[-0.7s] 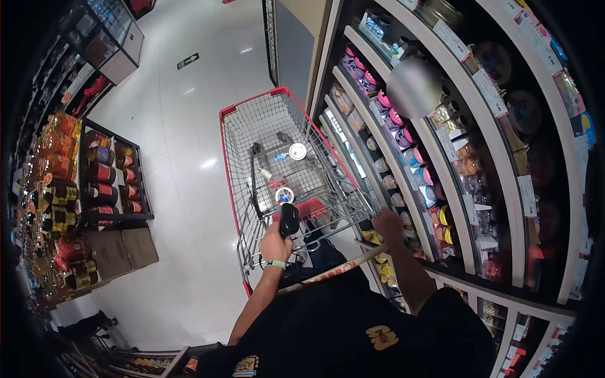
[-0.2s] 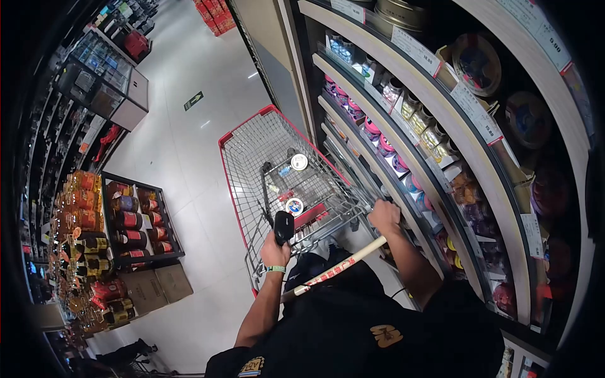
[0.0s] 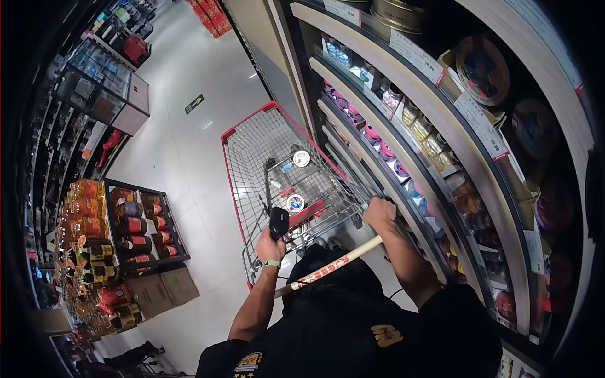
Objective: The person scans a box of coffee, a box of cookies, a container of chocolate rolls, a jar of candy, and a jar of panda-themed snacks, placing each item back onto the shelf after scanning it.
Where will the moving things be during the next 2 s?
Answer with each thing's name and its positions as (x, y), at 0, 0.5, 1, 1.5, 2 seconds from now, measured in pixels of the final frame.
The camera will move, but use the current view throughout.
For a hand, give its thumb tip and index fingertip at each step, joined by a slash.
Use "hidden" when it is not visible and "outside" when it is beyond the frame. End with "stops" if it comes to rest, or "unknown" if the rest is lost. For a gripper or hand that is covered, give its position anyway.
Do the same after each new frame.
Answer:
red-trimmed wire shopping cart: (293, 185) (280, 165) (261, 156) (260, 161) (256, 157)
black handheld barcode scanner: (279, 222) (262, 195) (249, 185) (242, 182) (238, 178)
left hand: (281, 236)/(276, 229) (262, 210)/(258, 202) (248, 199)/(246, 191) (242, 198)/(238, 190) (237, 192)/(231, 181)
right hand: (373, 210)/(376, 208) (351, 191)/(357, 188) (337, 179)/(342, 175) (331, 179)/(337, 168) (274, 161)/(273, 156)

